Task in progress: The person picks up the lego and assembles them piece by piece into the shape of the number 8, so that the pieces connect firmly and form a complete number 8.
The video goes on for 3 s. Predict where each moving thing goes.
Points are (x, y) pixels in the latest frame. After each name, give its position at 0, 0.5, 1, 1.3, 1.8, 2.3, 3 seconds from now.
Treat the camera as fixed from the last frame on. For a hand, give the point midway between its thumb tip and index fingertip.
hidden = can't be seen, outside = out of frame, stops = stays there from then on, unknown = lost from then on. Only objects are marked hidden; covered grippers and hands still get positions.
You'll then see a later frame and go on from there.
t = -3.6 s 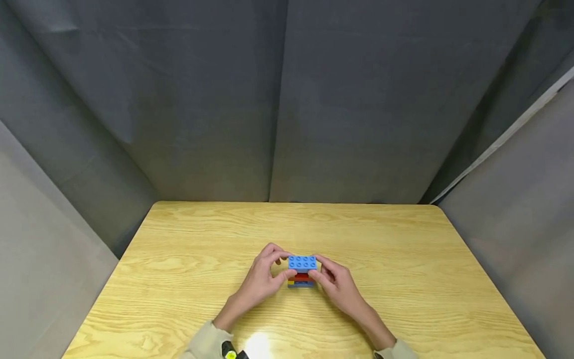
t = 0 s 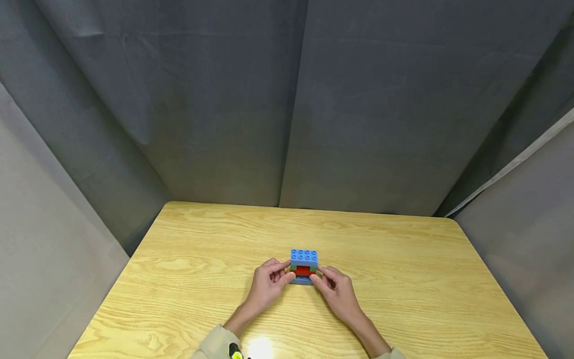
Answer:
light blue 2x4 lego brick: (304, 257) (303, 255) (303, 253) (303, 249) (302, 244) stops

